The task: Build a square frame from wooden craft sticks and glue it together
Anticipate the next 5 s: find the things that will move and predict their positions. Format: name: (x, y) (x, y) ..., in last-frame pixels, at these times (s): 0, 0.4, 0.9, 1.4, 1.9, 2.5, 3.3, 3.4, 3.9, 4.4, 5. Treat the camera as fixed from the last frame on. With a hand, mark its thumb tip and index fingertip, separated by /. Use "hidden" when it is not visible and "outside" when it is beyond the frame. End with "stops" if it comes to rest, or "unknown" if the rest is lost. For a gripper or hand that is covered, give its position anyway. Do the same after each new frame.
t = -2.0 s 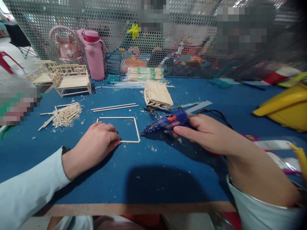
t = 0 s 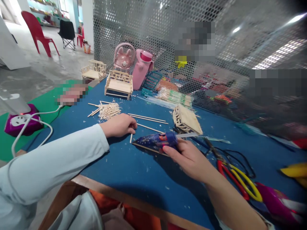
blue hot glue gun: (158, 141) (157, 141) (157, 141) (165, 137) (172, 133) (158, 116) (156, 118) (156, 119) (162, 117) (193, 121) (192, 119)

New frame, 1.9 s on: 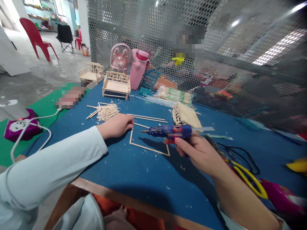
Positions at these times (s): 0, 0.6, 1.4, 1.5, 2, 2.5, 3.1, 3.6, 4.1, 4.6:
blue hot glue gun: (171, 132) (157, 115) (154, 118) (154, 118) (160, 116) (192, 119) (192, 117) (195, 120) stops
right hand: (173, 136)/(175, 150) (159, 118)/(156, 123) (155, 120)/(152, 120) (155, 120)/(152, 119) (162, 119)/(158, 122) (195, 124)/(198, 118) (197, 123)/(198, 112) (143, 125)/(138, 124) (143, 125)/(136, 124) (178, 147)/(172, 139)

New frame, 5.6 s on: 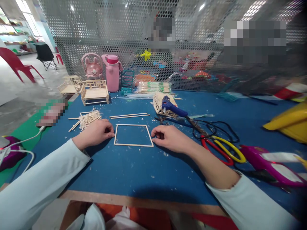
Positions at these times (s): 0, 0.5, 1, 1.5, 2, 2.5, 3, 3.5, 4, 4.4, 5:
left hand: (114, 134)/(112, 135) (114, 147)/(119, 134) (115, 132)/(116, 132) (115, 132)/(118, 133) (115, 132)/(117, 132) (113, 137)/(114, 136) (115, 146)/(113, 147) (115, 144)/(113, 147) (111, 131)/(111, 130) (138, 125)/(137, 126) (139, 125)/(139, 128)
right hand: (154, 140)/(153, 139) (156, 139)/(153, 137) (125, 131)/(119, 131) (122, 131)/(116, 131) (123, 131)/(116, 130) (125, 128)/(118, 128) (126, 125)/(123, 127) (126, 125)/(122, 127) (143, 110)/(135, 107) (162, 144)/(162, 147) (159, 144)/(153, 147)

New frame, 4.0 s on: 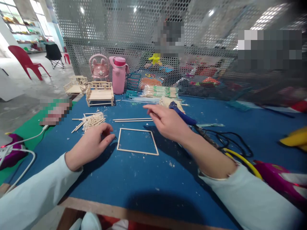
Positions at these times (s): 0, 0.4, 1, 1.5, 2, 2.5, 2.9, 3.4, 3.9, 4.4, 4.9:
left hand: (115, 135)/(114, 134) (142, 130)/(141, 131) (143, 130)/(143, 133) (143, 130)/(143, 133) (144, 130)/(144, 131) (143, 130)/(142, 133) (142, 131)/(141, 136) (124, 112)/(128, 110) (109, 110)/(110, 105) (106, 115)/(108, 108) (115, 155)/(114, 151)
right hand: (150, 116)/(141, 111) (167, 153)/(167, 156) (164, 153)/(158, 154) (164, 153)/(157, 154) (164, 153)/(157, 154) (159, 158)/(157, 154) (152, 156)/(152, 158) (171, 139)/(168, 133) (167, 130)/(164, 128) (165, 153)/(163, 153) (161, 154)/(158, 156)

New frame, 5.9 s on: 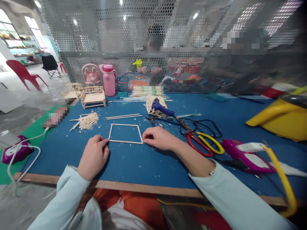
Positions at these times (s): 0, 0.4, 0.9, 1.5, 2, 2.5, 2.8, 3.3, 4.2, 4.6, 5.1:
left hand: (106, 145)/(109, 140) (106, 145)/(109, 140) (107, 130)/(110, 126) (111, 126)/(111, 127) (112, 127)/(111, 126) (112, 127)/(112, 128) (112, 127)/(112, 129) (113, 128)/(109, 126) (127, 125)/(122, 131) (132, 142)/(130, 144) (133, 143)/(130, 145)
right hand: (146, 140)/(143, 143) (146, 140)/(143, 143) (145, 132)/(143, 132) (124, 121)/(122, 122) (118, 124)/(117, 126) (119, 124)/(117, 126) (121, 124)/(117, 126) (120, 125)/(117, 127) (146, 138)/(144, 139) (145, 140)/(142, 143) (144, 140)/(140, 143)

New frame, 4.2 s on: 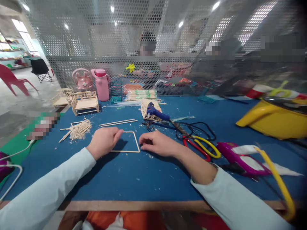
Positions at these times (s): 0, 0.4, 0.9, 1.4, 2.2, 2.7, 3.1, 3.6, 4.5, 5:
left hand: (122, 132)/(117, 138) (128, 151)/(126, 153) (129, 151)/(126, 154) (128, 151)/(125, 154) (104, 152)/(104, 153) (104, 151)/(101, 156) (104, 152)/(101, 155) (122, 128)/(121, 130) (135, 131)/(134, 135) (134, 132)/(134, 136)
right hand: (142, 146)/(140, 147) (141, 148)/(138, 151) (141, 148)/(136, 151) (140, 148)/(136, 150) (143, 150)/(141, 154) (143, 149)/(142, 155) (144, 147)/(145, 153) (142, 140)/(141, 141) (141, 142)/(136, 145) (141, 143)/(136, 145)

